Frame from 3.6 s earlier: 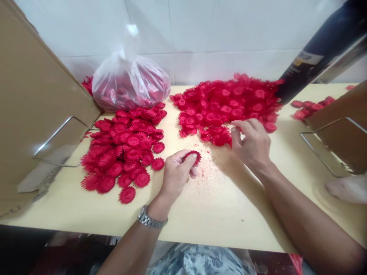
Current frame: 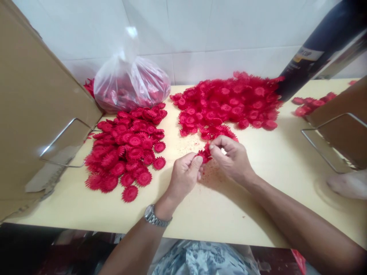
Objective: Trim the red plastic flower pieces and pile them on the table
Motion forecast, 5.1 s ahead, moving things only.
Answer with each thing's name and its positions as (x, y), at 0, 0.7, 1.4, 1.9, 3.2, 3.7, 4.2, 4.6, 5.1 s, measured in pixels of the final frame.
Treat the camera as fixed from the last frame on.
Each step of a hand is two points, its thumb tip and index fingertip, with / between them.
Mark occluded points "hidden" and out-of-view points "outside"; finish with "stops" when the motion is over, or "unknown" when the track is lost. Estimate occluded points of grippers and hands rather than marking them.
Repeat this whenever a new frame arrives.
stack of red flower pieces: (203, 156) (194, 159) (196, 163) (197, 157) (201, 156) (203, 157) stops
left hand: (201, 156)/(201, 170) (199, 157)/(198, 157) (197, 153)/(189, 168) (205, 157)/(201, 165) (202, 156)/(204, 162) (198, 155)/(202, 159) (199, 155)/(202, 156) (203, 157)/(199, 161) (202, 157)/(198, 161)
right hand: (216, 144)/(215, 150) (225, 135)/(220, 132) (206, 154)/(204, 155) (206, 156)/(204, 162) (200, 157)/(201, 154) (203, 154)/(202, 156) (207, 148)/(212, 159) (206, 147)/(206, 160) (207, 150)/(209, 156)

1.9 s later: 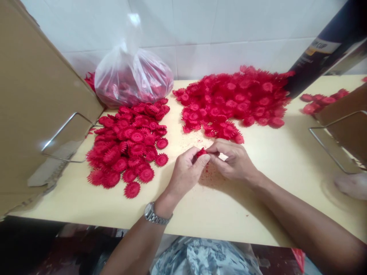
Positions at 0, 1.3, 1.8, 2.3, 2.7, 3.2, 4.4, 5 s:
stack of red flower pieces: (201, 154) (205, 153) (207, 154) (209, 151) (208, 154) (208, 152) (207, 148) (206, 151)
left hand: (210, 155)/(205, 163) (206, 153)/(208, 159) (202, 152)/(206, 156) (203, 152)/(205, 153) (207, 155)/(203, 158) (206, 154)/(202, 158) (209, 155)/(207, 156) (206, 151)/(202, 154)
right hand: (210, 154)/(208, 159) (204, 154)/(205, 151) (207, 151)/(206, 154) (211, 145)/(216, 157) (211, 144)/(210, 158) (212, 147)/(213, 153) (208, 147)/(210, 155) (208, 151)/(209, 150)

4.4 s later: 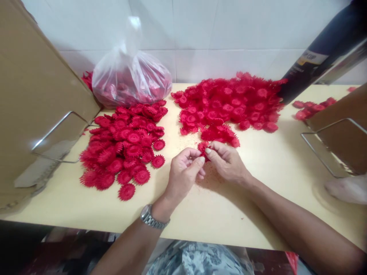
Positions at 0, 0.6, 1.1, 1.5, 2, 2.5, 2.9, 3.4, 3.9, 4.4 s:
left hand: (205, 158)/(203, 159) (203, 154)/(199, 157) (203, 157)/(200, 161) (199, 156)/(196, 159) (201, 155)/(198, 157) (203, 157)/(203, 158) (203, 156)/(200, 158) (202, 157)/(200, 159) (204, 158)/(198, 164) (198, 154)/(196, 159)
right hand: (205, 149)/(206, 158) (204, 154)/(205, 152) (209, 149)/(210, 156) (240, 128)/(235, 135) (202, 156)/(204, 157) (207, 150)/(210, 159) (204, 150)/(206, 160) (204, 153)/(204, 155) (215, 144)/(214, 150) (222, 137)/(219, 132)

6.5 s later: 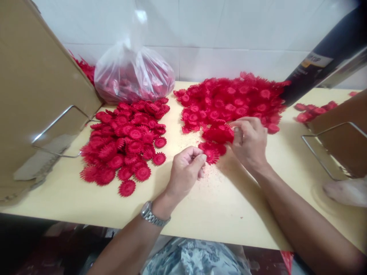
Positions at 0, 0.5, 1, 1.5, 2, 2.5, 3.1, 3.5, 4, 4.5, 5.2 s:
right hand: (238, 128)/(234, 128) (207, 151)/(211, 153) (209, 146)/(213, 162) (208, 152)/(208, 154) (217, 143)/(217, 151) (225, 137)/(221, 132) (211, 146)/(216, 159) (206, 150)/(207, 153) (209, 150)/(209, 155) (231, 133)/(229, 142) (208, 151)/(209, 154)

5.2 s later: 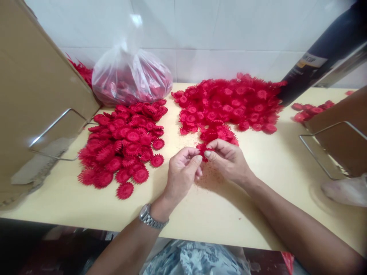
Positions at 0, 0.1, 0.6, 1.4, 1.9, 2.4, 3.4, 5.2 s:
small heap of red flower pieces: (218, 135) (218, 135) (218, 135) (218, 135) (218, 135) (217, 135) (234, 137) (234, 137)
single red flower piece: hidden hidden hidden hidden hidden hidden (163, 169) outside
left hand: (202, 156)/(201, 156) (203, 156)/(202, 155) (203, 156)/(199, 160) (203, 160)/(199, 163) (200, 155)/(200, 153) (189, 150)/(191, 151) (175, 188)/(182, 197) (226, 188)/(218, 194)
right hand: (204, 153)/(206, 155) (206, 151)/(206, 156) (204, 151)/(204, 157) (245, 123)/(241, 128) (213, 146)/(206, 146) (204, 150)/(199, 142) (168, 167)/(172, 172) outside

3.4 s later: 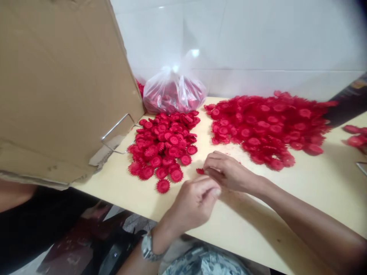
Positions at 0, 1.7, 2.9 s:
single red flower piece: (201, 171) outside hidden
left hand: (217, 188)/(223, 198) (269, 200)/(257, 205) (241, 145)/(248, 173)
right hand: (206, 169)/(209, 175) outside (284, 187)/(275, 182)

